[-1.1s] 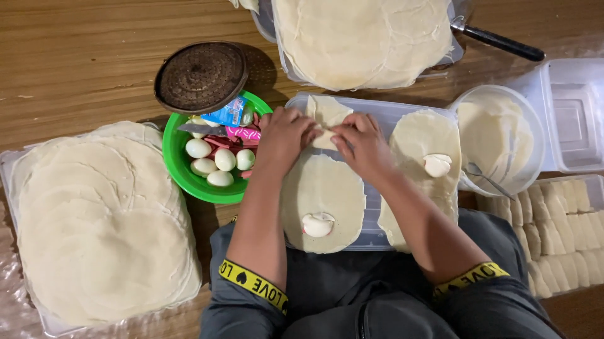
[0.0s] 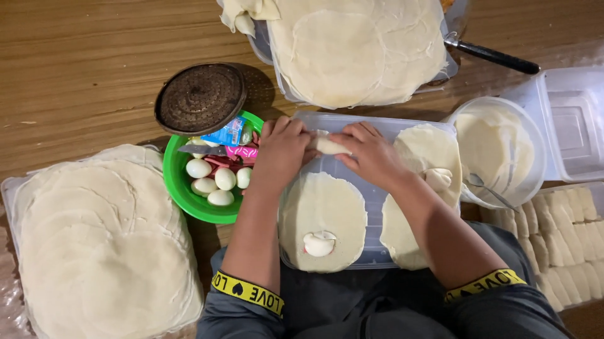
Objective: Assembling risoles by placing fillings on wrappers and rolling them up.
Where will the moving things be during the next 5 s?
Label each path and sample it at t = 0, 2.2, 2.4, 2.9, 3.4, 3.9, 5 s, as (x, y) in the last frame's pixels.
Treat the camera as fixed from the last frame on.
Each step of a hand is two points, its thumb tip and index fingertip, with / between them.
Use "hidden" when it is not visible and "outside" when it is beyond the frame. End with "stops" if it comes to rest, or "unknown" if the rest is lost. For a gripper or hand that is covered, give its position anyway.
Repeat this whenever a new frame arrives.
filled risoles wrapper: (329, 144) (587, 257) (561, 242) hidden hidden hidden hidden
filled risoles wrapper: (323, 222) (323, 222) (323, 222) (308, 227) (297, 222) (305, 228) (313, 226)
right hand: (340, 154)/(334, 139) (565, 266)/(573, 257) (542, 249)/(548, 248) (419, 232)/(426, 224) (310, 256)/(310, 253) (289, 282)/(276, 274) (324, 283)/(321, 276)

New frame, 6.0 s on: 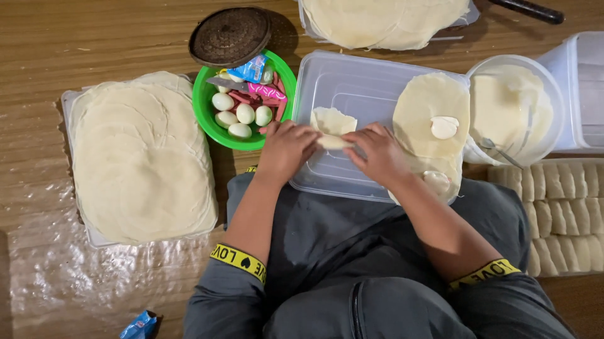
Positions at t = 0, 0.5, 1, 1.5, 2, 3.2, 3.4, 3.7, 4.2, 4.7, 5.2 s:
filled risoles wrapper: (332, 132) (336, 136) (343, 123) (352, 151) (424, 190) hidden hidden hidden hidden hidden hidden
filled risoles wrapper: (431, 116) (431, 116) (431, 116) (431, 116) (431, 116) (431, 116) (399, 134) (404, 132) (406, 127) (409, 124) (414, 123)
left hand: (318, 147)/(319, 136) (324, 150)/(325, 132) (331, 121)/(333, 109) (345, 145)/(368, 130) (453, 237)/(454, 200) (380, 194)/(378, 174) (388, 180)/(390, 167) (403, 169)/(397, 167) (402, 150)/(396, 148) (394, 149)/(391, 140) (413, 156)/(413, 153)
right hand: (346, 149)/(345, 138) (345, 152)/(341, 131) (358, 125)/(355, 116) (367, 144)/(369, 120) (452, 212)/(449, 191) (594, 167)/(602, 155) (448, 146)/(434, 134) (431, 150)/(415, 144) (437, 166)/(439, 162) (408, 158)/(410, 146) (454, 158)/(457, 147)

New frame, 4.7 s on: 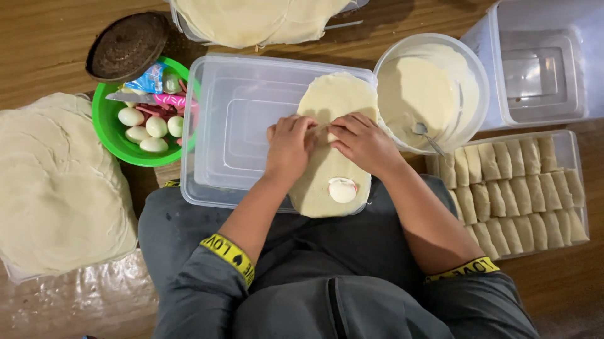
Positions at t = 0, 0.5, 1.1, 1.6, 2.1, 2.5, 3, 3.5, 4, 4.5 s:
filled risoles wrapper: (338, 108) (344, 106) (341, 103) (337, 104) (338, 91) (348, 90) (345, 73) (356, 109) (370, 159) (442, 190)
left hand: (319, 137)/(313, 127) (335, 142)/(334, 138) (336, 134)/(332, 121) (334, 130)/(331, 114) (327, 107)/(325, 96) (335, 106)/(333, 94) (329, 69)/(333, 57) (355, 114)/(357, 100) (371, 168)/(374, 147) (467, 238)/(466, 196)
right hand: (331, 144)/(330, 131) (382, 137)/(382, 125) (361, 128)/(358, 125) (352, 126)/(353, 109) (358, 97)/(358, 90) (360, 98)/(352, 85) (365, 82)/(360, 58) (361, 150)/(378, 75) (398, 235)/(411, 150) (465, 204)/(467, 185)

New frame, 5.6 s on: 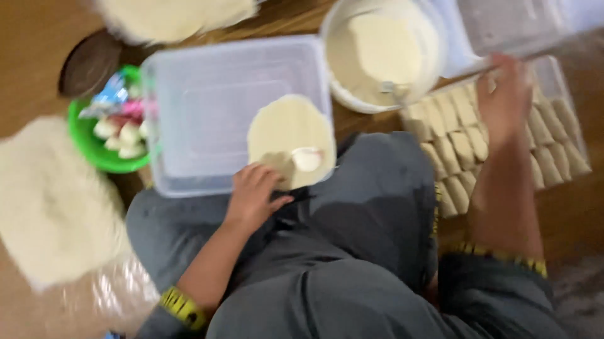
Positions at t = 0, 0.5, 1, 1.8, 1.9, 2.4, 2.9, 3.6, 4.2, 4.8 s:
filled risoles wrapper: (292, 141) (268, 148) (268, 144) (278, 139) (277, 141) (272, 143) (273, 143) (272, 129) (279, 123) (275, 112)
left hand: (287, 200)/(280, 179) (261, 180)/(256, 183) (254, 180)/(247, 176) (299, 192)/(292, 165) (305, 188)/(294, 161) (282, 188)/(273, 164) (279, 185)/(273, 165) (258, 149)/(252, 142) (256, 141)/(251, 135) (259, 138)/(257, 111)
right hand: (485, 85)/(491, 67) (300, 182)/(302, 174) (278, 175)/(268, 169) (310, 161)/(308, 158) (306, 163)/(303, 160) (288, 175)/(283, 172) (282, 179)/(274, 163) (279, 137)/(275, 130) (289, 129)/(282, 115) (269, 116)/(261, 96)

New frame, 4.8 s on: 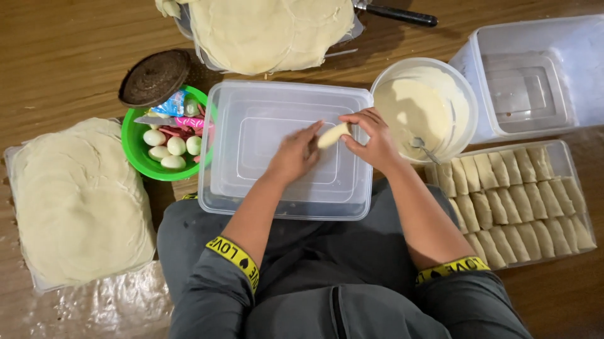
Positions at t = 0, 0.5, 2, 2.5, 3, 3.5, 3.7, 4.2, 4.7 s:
filled risoles wrapper: (333, 136) (330, 161) hidden hidden hidden hidden hidden hidden hidden
clear container full of rolled risoles: (510, 205) (510, 205) (510, 205) (512, 215) (550, 220) outside outside outside outside
empty clear plastic container: (530, 80) (530, 80) (530, 80) (530, 80) (530, 80) (530, 80) (530, 80) (574, 125) (589, 323)
clear lidded plastic box: (286, 151) (286, 151) (302, 144) (290, 140) (290, 136) (291, 134) (291, 130) (291, 135) (282, 142)
left hand: (319, 155)/(324, 131) (291, 152)/(330, 143) (308, 200)/(322, 185) (305, 196)/(315, 184) (303, 191)/(317, 182) (310, 186)/(323, 178) (316, 187)/(322, 181) (315, 195)/(328, 183) (305, 237)/(311, 219)
right hand: (340, 137)/(339, 119) (329, 191)/(342, 143) (481, 183)/(514, 160) (460, 189)/(485, 166) (483, 208)/(533, 193) (566, 239)/outside (588, 200)/outside (544, 154)/(538, 148) outside

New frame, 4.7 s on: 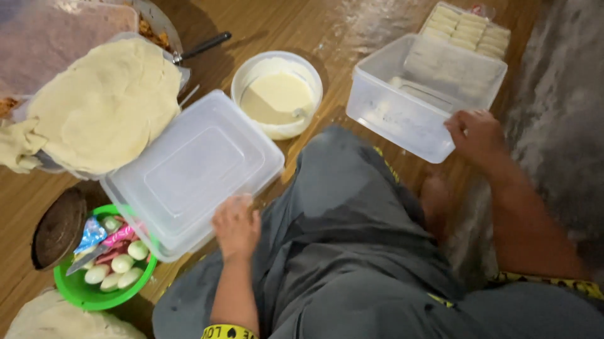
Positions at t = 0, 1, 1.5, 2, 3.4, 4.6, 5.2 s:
plain round risoles wrapper: hidden hidden hidden hidden (55, 143) (182, 181) (195, 161)
left hand: (255, 214)/(245, 197) (279, 252)/(280, 242) (144, 335)/(138, 328) outside (71, 210)/(56, 205) (148, 173)/(140, 157) (205, 199)/(202, 191)
right hand: (450, 123)/(454, 123) (444, 154)/(447, 154) unknown

